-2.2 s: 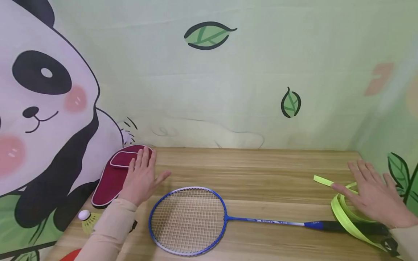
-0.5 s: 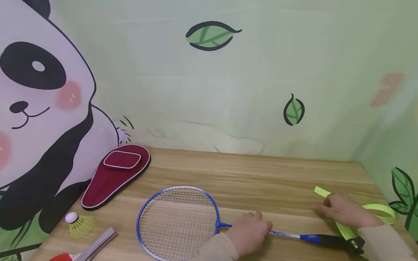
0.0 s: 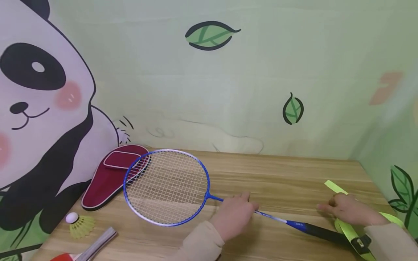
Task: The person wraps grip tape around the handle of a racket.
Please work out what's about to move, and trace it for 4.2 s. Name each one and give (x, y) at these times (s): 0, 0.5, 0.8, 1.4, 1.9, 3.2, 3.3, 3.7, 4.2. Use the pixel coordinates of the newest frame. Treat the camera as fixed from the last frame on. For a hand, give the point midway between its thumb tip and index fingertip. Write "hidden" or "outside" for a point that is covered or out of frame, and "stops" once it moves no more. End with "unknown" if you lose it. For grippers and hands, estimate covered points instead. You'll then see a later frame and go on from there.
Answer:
blue badminton racket: (245, 209) (212, 181) (195, 173) (182, 163) (185, 159) (213, 147) (215, 143) (204, 149) (195, 154)
neon yellow grip tape: (349, 231) (342, 227) (341, 227) (338, 218) (335, 221) (328, 203) (330, 203) (329, 202) (324, 200)
left hand: (248, 205) (220, 179) (211, 173) (202, 163) (206, 157) (260, 172) (275, 180) (269, 146) (264, 147)
right hand: (312, 205) (322, 196) (323, 198) (332, 170) (320, 158) (296, 150) (297, 149) (293, 150) (278, 150)

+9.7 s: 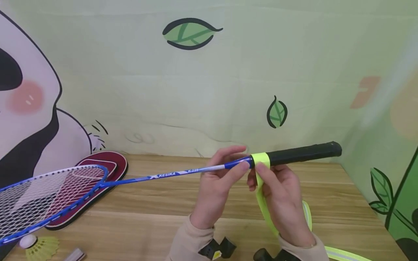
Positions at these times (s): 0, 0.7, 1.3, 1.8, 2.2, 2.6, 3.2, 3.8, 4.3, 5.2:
blue badminton racket: (163, 175) (160, 176) (158, 174) (158, 168) (163, 169) (166, 164) (155, 169) (154, 171) (153, 171) (151, 167)
left hand: (241, 154) (236, 151) (233, 150) (233, 151) (238, 154) (239, 152) (232, 151) (232, 154) (235, 155) (235, 151)
right hand: (249, 161) (245, 166) (243, 167) (242, 160) (245, 159) (248, 165) (249, 164) (246, 171) (243, 169) (244, 164)

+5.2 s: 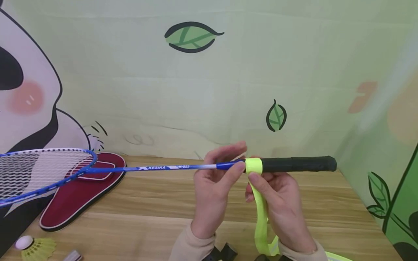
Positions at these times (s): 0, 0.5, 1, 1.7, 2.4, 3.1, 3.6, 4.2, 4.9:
blue badminton racket: (152, 168) (150, 163) (152, 163) (156, 161) (154, 163) (155, 158) (158, 158) (155, 160) (153, 160)

